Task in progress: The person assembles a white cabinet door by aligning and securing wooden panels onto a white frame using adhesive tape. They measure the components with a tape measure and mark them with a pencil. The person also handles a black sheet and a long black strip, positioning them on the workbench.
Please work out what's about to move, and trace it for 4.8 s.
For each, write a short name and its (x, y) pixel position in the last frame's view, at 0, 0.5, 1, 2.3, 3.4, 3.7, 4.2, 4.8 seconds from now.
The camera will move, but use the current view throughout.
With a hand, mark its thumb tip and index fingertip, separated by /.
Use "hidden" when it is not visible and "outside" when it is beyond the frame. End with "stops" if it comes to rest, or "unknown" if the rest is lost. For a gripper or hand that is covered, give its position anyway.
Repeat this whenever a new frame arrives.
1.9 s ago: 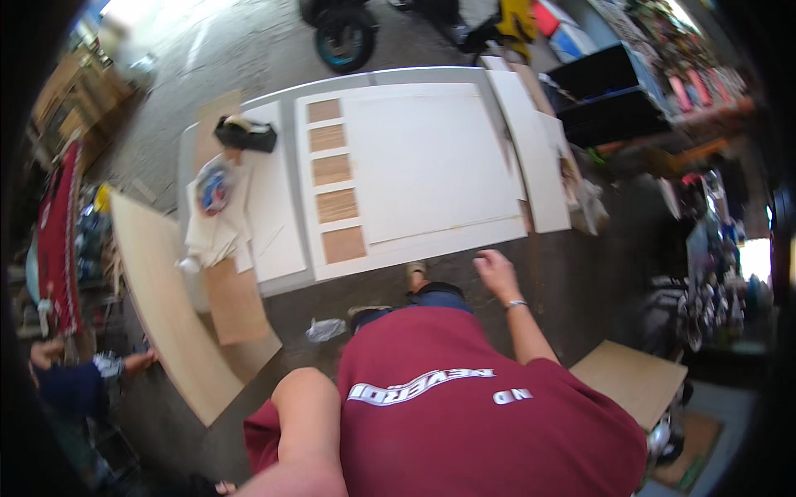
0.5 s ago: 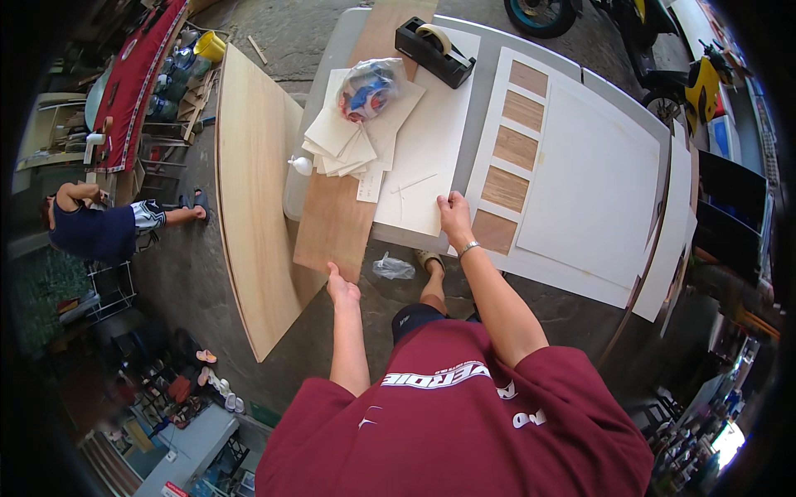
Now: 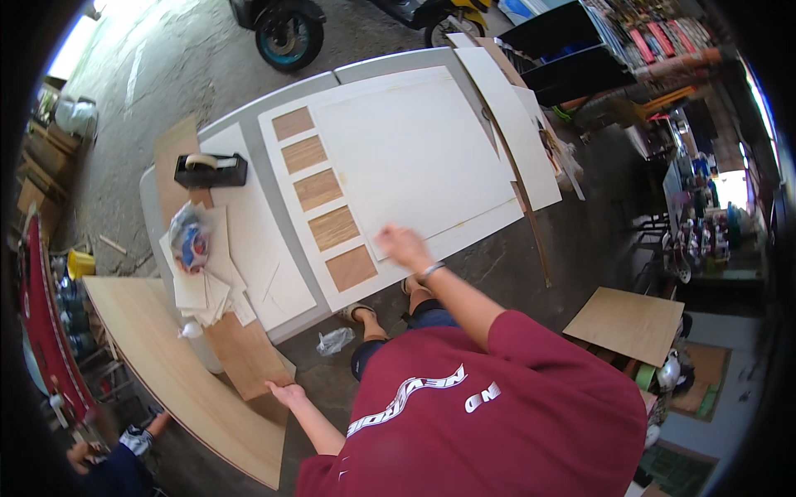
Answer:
long white mat board offcut: (512, 122) (517, 118) (519, 103) (314, 193) (484, 91) (514, 116) (508, 122) (508, 122)
left hand: (261, 383)/(267, 372) (303, 383)/(309, 382) (372, 315)/(372, 316) (314, 268)/(312, 260) (414, 213)/(413, 214) (403, 244)/(400, 246) (382, 251)/(381, 254) (340, 262)/(342, 264)
right hand: (377, 236)/(385, 238) (542, 182)/(563, 177) (559, 151)/(559, 149) (367, 285)/(367, 270) (537, 190)/(533, 193) (543, 174)/(542, 173) (524, 230)/(523, 228) (506, 249)/(505, 246)

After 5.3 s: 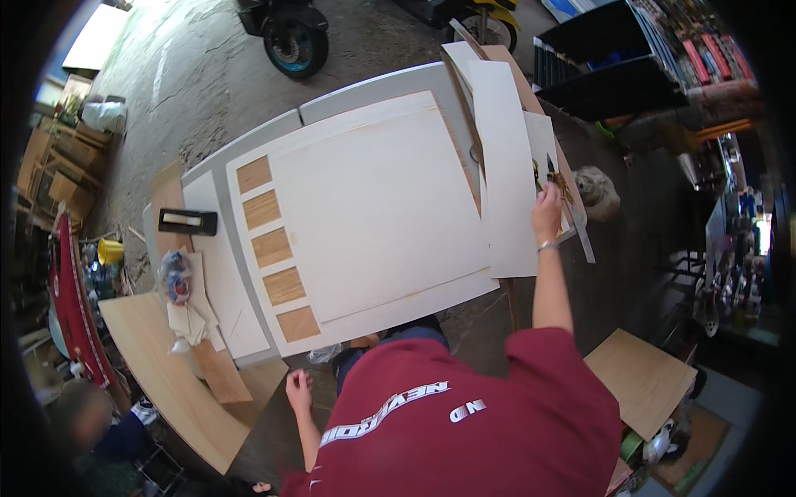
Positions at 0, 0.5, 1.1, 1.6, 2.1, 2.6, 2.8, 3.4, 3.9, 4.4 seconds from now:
yellow and black tape measure: (535, 170) (557, 173) (583, 177) (358, 277) (271, 359) (220, 333) (223, 326) (231, 326) stops
left hand: (302, 372)/(303, 372) (311, 393)/(312, 394) (323, 367)/(322, 367) (347, 325)/(319, 294) (287, 352)/(261, 353) (237, 326)/(213, 327) (237, 319)/(214, 320) (244, 318)/(221, 320) stops
right hand: (542, 192)/(544, 183) (526, 174)/(526, 174) (586, 175)/(595, 179) (374, 286)/(362, 269) (291, 359)/(281, 347) (317, 295)/(318, 293) stops

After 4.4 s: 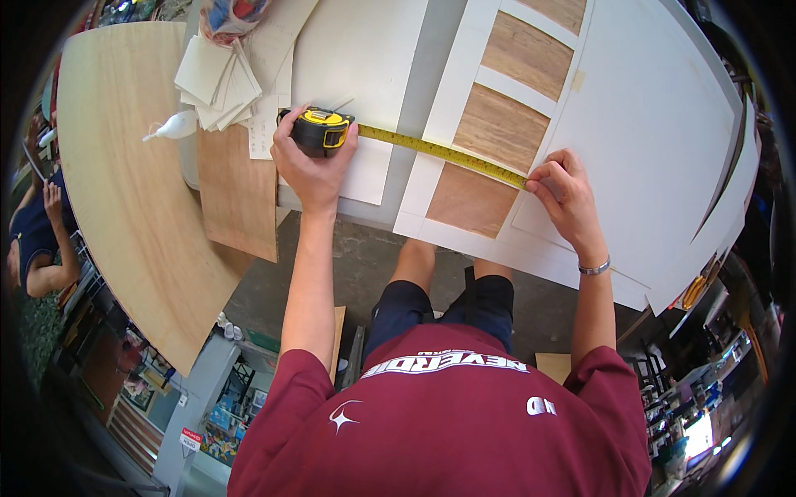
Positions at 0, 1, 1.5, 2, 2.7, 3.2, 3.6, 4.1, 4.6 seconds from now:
yellow and black tape measure: (320, 132) (447, 14) (453, 60) (350, 183) (295, 240) (313, 234) (318, 239) (306, 189) outside
long black strip with white back: (37, 196) (37, 196) (37, 196) outside (203, 77) (121, 82) (174, 95) (191, 71) (191, 71)
left hand: (354, 127)/(302, 110) (492, 12)/outside (491, 77)/(423, 20) (403, 178)/(314, 156) (324, 228)/(270, 226) (345, 225)/(290, 213) (352, 232)/(300, 221) (342, 181)/(283, 172) outside
right hand: (532, 185)/(539, 180) (628, 102)/(633, 104) outside outside outside outside outside outside (604, 9)/(598, 1)

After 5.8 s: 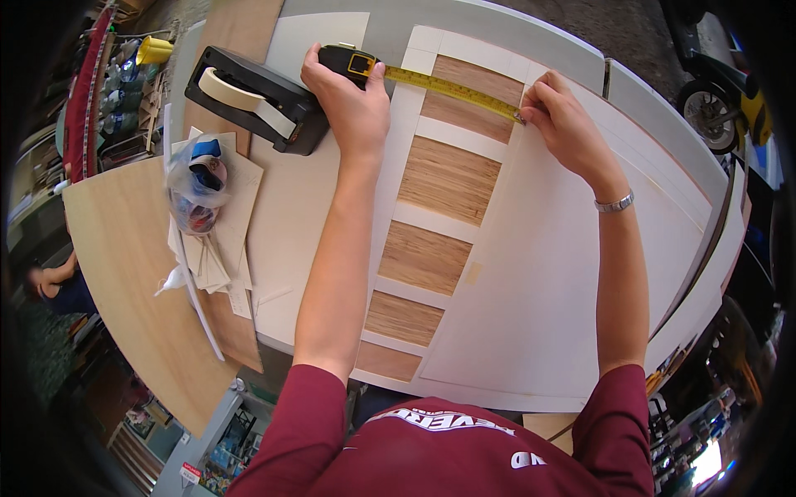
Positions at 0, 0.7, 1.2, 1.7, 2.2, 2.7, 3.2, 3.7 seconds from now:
yellow and black tape measure: (347, 66) (371, 93) (349, 405) (446, 466) (441, 493) (438, 486) (454, 488) (442, 479)
left hand: (386, 63)/(321, 46) (429, 103)/(342, 58) (383, 404)/(346, 398) (443, 469)/(463, 460) (462, 496)/(448, 494) (452, 486)/(443, 485) (462, 488)/(454, 487) (456, 479)/(447, 477)
right hand: (524, 107)/(531, 107) (556, 142)/(552, 142) (454, 412)/(462, 403) (408, 454)/(407, 450) (382, 472)/(381, 469) (372, 469)/(370, 465) outside/(379, 495) (406, 485)/(406, 483)

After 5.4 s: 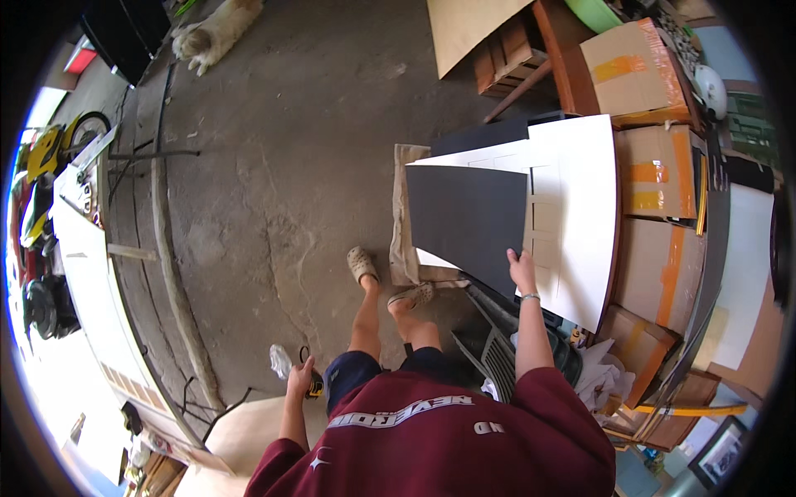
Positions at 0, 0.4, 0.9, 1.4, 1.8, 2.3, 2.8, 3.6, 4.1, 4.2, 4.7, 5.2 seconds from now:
yellow and black tape measure: (313, 383) (293, 379) (398, 245) (641, 322) (662, 319) (690, 326) (766, 325) outside (142, 474) (139, 474) (186, 444) (129, 461)
small black sheet: (470, 221) (473, 212) (479, 234) (479, 234) (479, 234) (479, 234) (479, 234) (479, 234) (479, 234) (479, 234) (479, 234) hidden
long black frame moulding strip: (693, 344) (693, 344) (693, 344) (701, 345) (717, 411) (698, 430) (707, 407) hidden hidden hidden hidden hidden
large black sheet with white back: (706, 248) (706, 248) (706, 248) (706, 248) (687, 278) (688, 295) (679, 285) (616, 342) (163, 292) (125, 333) (127, 388) (68, 407)
left hand: (311, 356)/(314, 372) (294, 354)/(302, 360) (421, 210)/(413, 228) (676, 309)/(662, 307) (690, 307)/(673, 313) (714, 316)/(702, 321) unknown
right hand: (511, 248)/(518, 250) (498, 245)/(505, 241) (645, 424)/(650, 424) (650, 365)/(667, 357) (667, 444)/(677, 447) (660, 456)/(673, 460) (670, 432)/(682, 438) (668, 379)/(684, 357) (407, 233)/(383, 195) (296, 276)/(286, 235) (132, 314)/(130, 297) (64, 309)/(66, 302)

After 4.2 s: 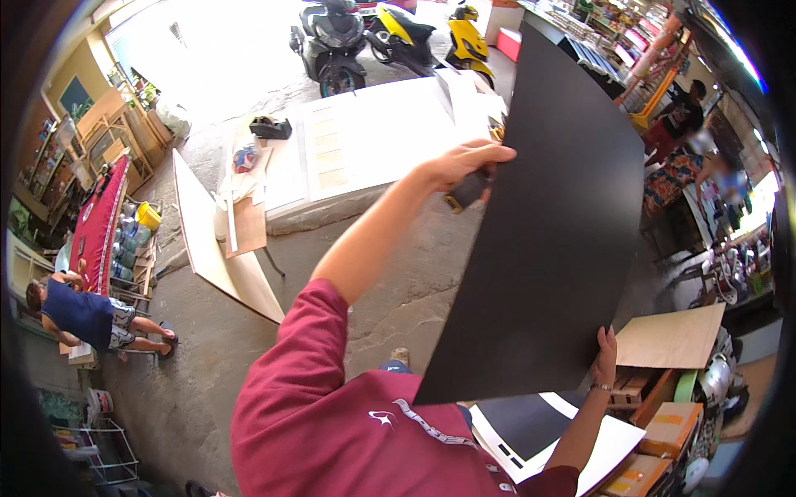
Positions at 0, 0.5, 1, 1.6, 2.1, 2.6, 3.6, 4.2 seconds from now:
yellow and black tape measure: (466, 190) (310, 214) (277, 116) (314, 82) (287, 77) (306, 165) (312, 174) (364, 173)
large black sheet with white back: (553, 230) (402, 165) (356, 58) (363, 21) (387, 69) (384, 132) (394, 129) (394, 129)
left hand: (509, 155)/(499, 173) (320, 178)/(322, 186) (278, 83)/(278, 91) (304, 60)/(313, 69) (302, 65)/(301, 70) (317, 150)/(314, 159) (309, 155)/(318, 170) (352, 165)/(365, 172)
right hand: (603, 328)/(598, 318) (495, 203)/(496, 199) (444, 99)/(447, 103) (456, 38)/(443, 43) (435, 23)/(430, 24) (426, 125)/(429, 125) (462, 136)/(463, 136) (503, 126)/(505, 127)

